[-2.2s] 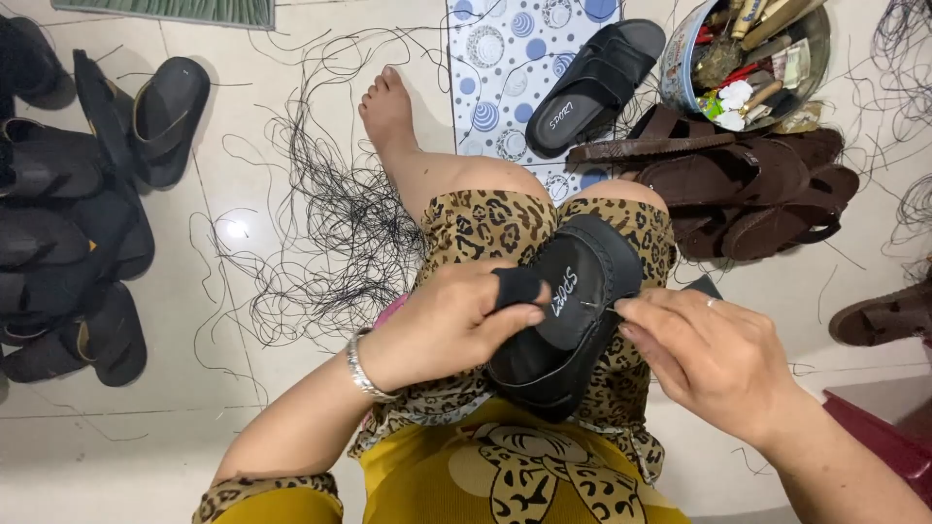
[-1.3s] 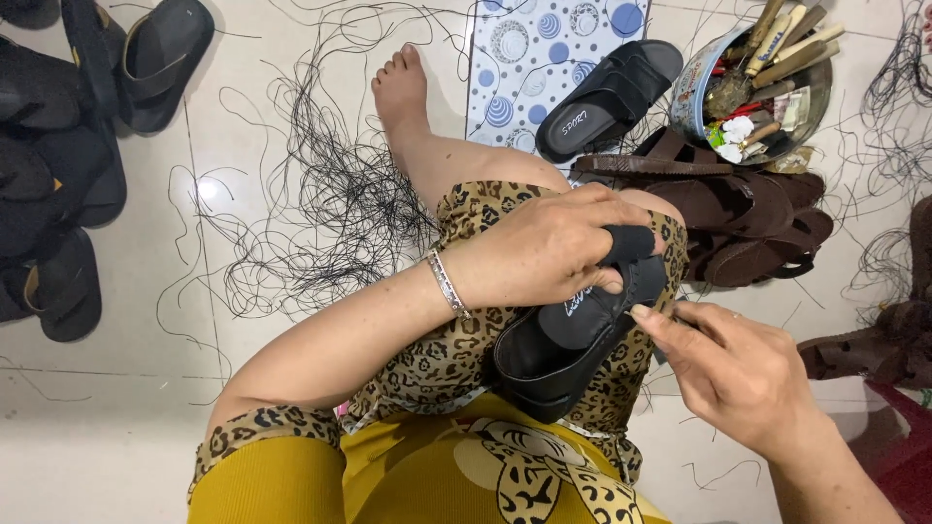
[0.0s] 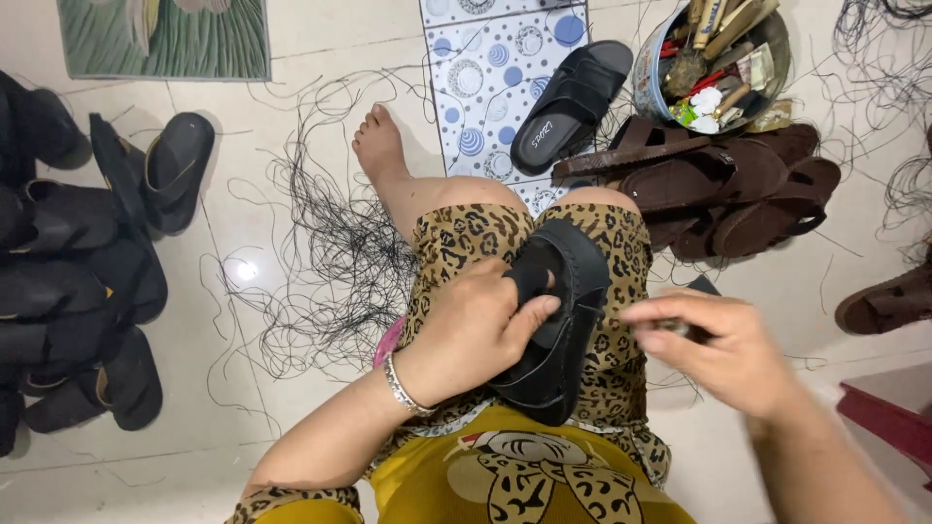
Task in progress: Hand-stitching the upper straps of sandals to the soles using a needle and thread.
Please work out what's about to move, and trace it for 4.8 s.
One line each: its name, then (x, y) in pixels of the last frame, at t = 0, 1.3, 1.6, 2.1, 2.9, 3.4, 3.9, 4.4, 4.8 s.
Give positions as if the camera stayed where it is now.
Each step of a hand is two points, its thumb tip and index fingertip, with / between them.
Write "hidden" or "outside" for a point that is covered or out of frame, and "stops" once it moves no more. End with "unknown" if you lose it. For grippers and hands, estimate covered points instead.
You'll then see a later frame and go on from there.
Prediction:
black SPORT slide sandal: (561, 323) (556, 301) (556, 301) (556, 301) (541, 317) (530, 317) (532, 318) (539, 317) (556, 304)
wooden-handled stitching awl: (677, 329) (869, 292) (626, 323) (687, 324) (652, 312) (632, 289) (641, 294) (597, 296) (596, 296)
left hand: (546, 305)/(539, 292) (483, 346)/(436, 364) (409, 199)/(465, 174) (605, 347)/(589, 265) (564, 287)/(580, 240) (557, 272)/(553, 247) (561, 279)/(556, 257) (557, 272)/(549, 248) (559, 348)/(540, 350)
right hand: (645, 347)/(629, 314) outside/(904, 250) (615, 333)/(603, 320) (639, 319)/(631, 339) (663, 343)/(607, 300) (641, 317)/(607, 290) (659, 323)/(615, 300) (616, 304)/(614, 292) (621, 302)/(616, 285)

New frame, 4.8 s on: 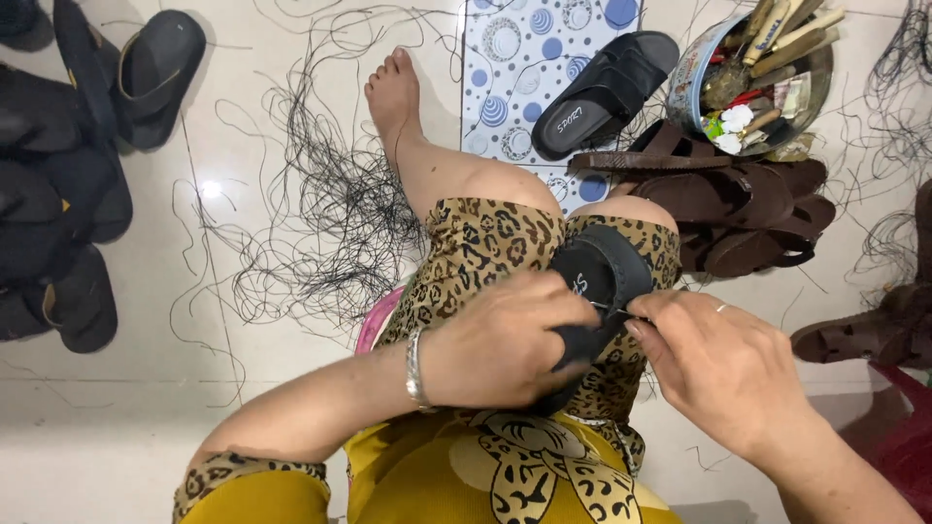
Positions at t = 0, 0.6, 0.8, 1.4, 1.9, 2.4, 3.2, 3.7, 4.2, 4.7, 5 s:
black SPORT slide sandal: (585, 313) (592, 319) (596, 324) (570, 322) (570, 322) (570, 322) (570, 325) (575, 324) (566, 322) (571, 278) (586, 312)
wooden-handled stitching awl: (623, 310) (766, 358) (695, 327) (742, 314) (645, 329) (689, 339) (669, 318) (664, 320) (632, 312) (638, 305) (697, 318)
left hand: (583, 360)/(562, 358) (585, 289)/(619, 243) (602, 306)/(631, 252) (556, 300)/(571, 280) (468, 195)/(541, 181) (475, 146)/(458, 177) (590, 273)/(596, 240) (595, 294)/(634, 255) (598, 285)/(595, 260) (586, 373)/(612, 342) (578, 304)/(566, 307)
right hand: (646, 321)/(649, 305) (735, 382)/(730, 316) (691, 327)/(672, 334) (724, 276)/(717, 286) (629, 348)/(622, 328) (728, 281)/(689, 317) (670, 350)/(632, 311) (684, 364)/(643, 312) (644, 321)/(649, 299) (652, 316)/(646, 276) (741, 348)/(701, 298)

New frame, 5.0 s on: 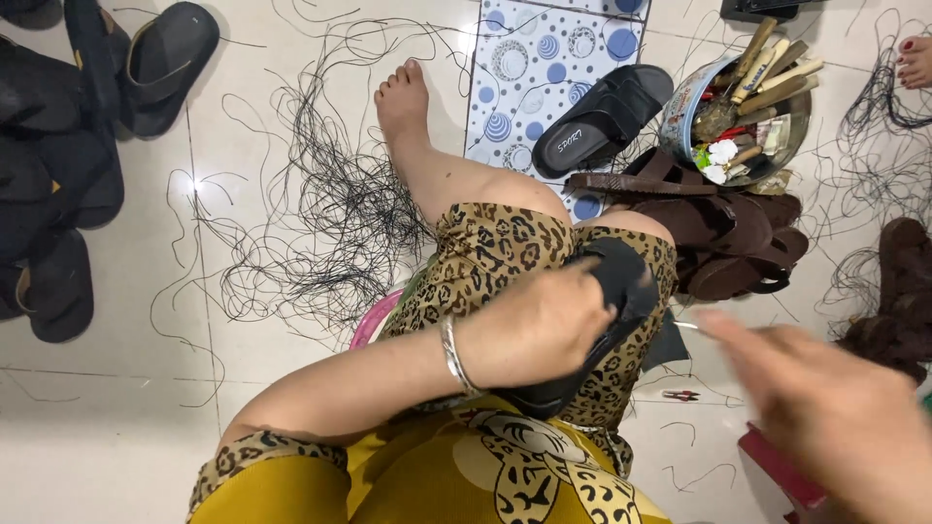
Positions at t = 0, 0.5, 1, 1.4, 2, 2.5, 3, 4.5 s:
black SPORT slide sandal: (600, 320) (585, 334) (593, 330) (606, 340) (585, 333) (585, 333) (585, 333) (593, 359)
wooden-handled stitching awl: (706, 330) (742, 426) (697, 359) (702, 324) (689, 349) (856, 322) (714, 353) (658, 357)
left hand: (596, 310)/(583, 313) (598, 273)/(623, 249) (585, 279)/(603, 242) (666, 311)/(624, 295) (593, 268)/(613, 233) (521, 311)/(480, 325) (450, 133)/(524, 148) (565, 381)/(536, 281)
right hand: (748, 361)/(711, 311) (856, 412)/(842, 444) (692, 335)/(673, 341) (699, 297)/(679, 303) (683, 326)/(665, 342) outside/(924, 268) (668, 350)/(654, 345) (600, 353)/(630, 314)

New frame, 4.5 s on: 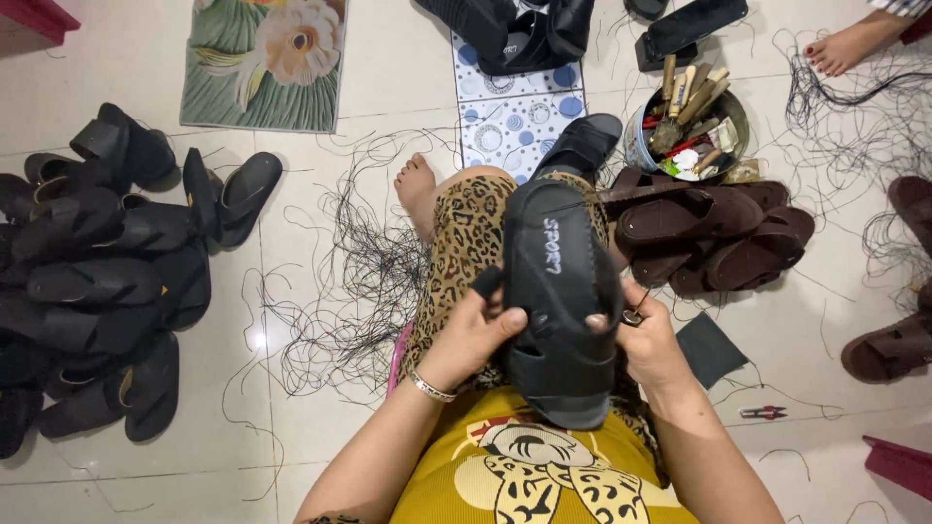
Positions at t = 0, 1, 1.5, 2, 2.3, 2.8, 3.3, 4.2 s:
black SPORT slide sandal: (559, 298) (534, 270) (542, 283) (545, 283) (546, 289) (547, 292) (544, 291) (584, 270)
wooden-handled stitching awl: (633, 310) (656, 312) (665, 325) (665, 324) (669, 327) (661, 336) (658, 332) (647, 336)
left hand: (535, 311)/(506, 261) (499, 303)/(484, 266) (425, 282)/(425, 260) (424, 291)/(422, 268) (420, 287)/(424, 269) (430, 289)/(429, 271) (393, 281)/(433, 267) (536, 366)/(518, 288)
right hand: (583, 320)/(597, 282) (651, 280)/(643, 253) (719, 268)/(672, 246) (713, 268)/(670, 245) (665, 288)/(671, 257) (666, 286)/(665, 265) (666, 282)/(660, 268) (647, 288)/(637, 281)

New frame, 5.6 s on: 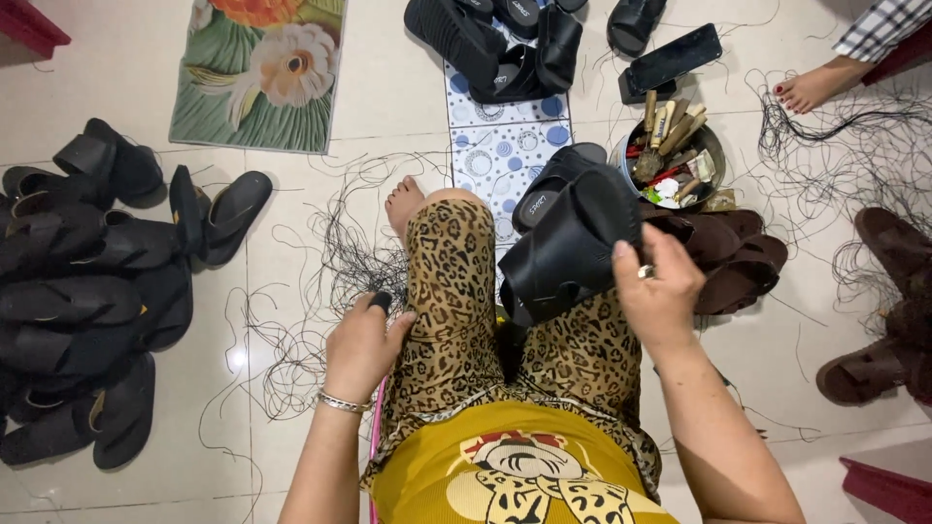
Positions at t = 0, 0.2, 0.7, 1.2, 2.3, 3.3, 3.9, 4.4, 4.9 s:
black SPORT slide sandal: (571, 247) (555, 264) (539, 265) (542, 275) (526, 289) (520, 296) (516, 240) (516, 240) (533, 254)
wooden-handled stitching awl: hidden hidden hidden hidden (615, 277) (580, 279) (584, 278) (575, 274) (621, 271)
left hand: (414, 313)/(384, 318) (432, 307)/(419, 310) (480, 280)/(480, 291) (292, 264)/(295, 264) (542, 274)/(569, 242) (543, 263)/(529, 258) (510, 270)/(518, 269) (519, 306)/(523, 295) (528, 261)/(535, 221)
right hand: (621, 241)/(633, 225) (599, 268)/(613, 249) (611, 330)/(599, 315) (589, 282)/(597, 233) (628, 308)/(579, 275) (599, 289)/(591, 277) (605, 289)/(579, 255) (593, 286)/(571, 250) (655, 293)/(603, 255)

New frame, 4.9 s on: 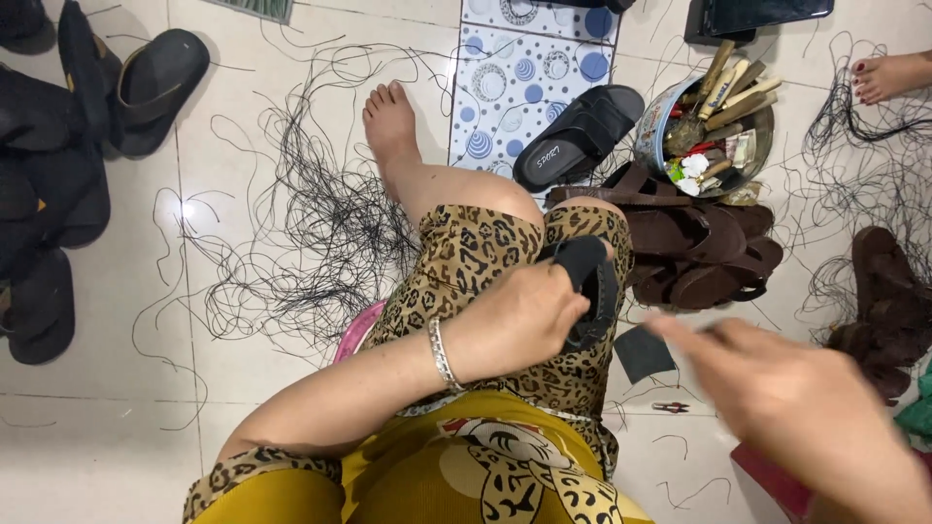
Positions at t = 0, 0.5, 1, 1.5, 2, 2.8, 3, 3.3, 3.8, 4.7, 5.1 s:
black SPORT slide sandal: (585, 294) (593, 298) (568, 302) (568, 302) (568, 302) (568, 302) (592, 300) (596, 297) (582, 287) (577, 293) (570, 275)
wooden-handled stitching awl: (677, 332) (663, 364) (640, 359) (793, 360) (656, 346) (666, 331) (682, 341) (633, 322) (629, 328) (691, 352) (623, 372)
left hand: (578, 303)/(601, 252) (591, 275)/(596, 278) (611, 363)/(629, 306) (531, 333)/(545, 331) (444, 165)/(469, 205) (509, 237)/(513, 205) (592, 351)/(603, 240) (595, 347)/(605, 243) (575, 327)/(588, 318) (576, 299)/(588, 246) (602, 377)/(611, 358)
right hand: (707, 370)/(664, 307) (676, 325)/(666, 354) (602, 352)/(592, 333) (835, 283)/(863, 253) (676, 297)/(662, 327) (676, 360)/(634, 315) (697, 362)/(640, 321) (637, 321)/(639, 305) (644, 332)/(636, 301) (655, 344)/(650, 333) (590, 361)/(590, 329)

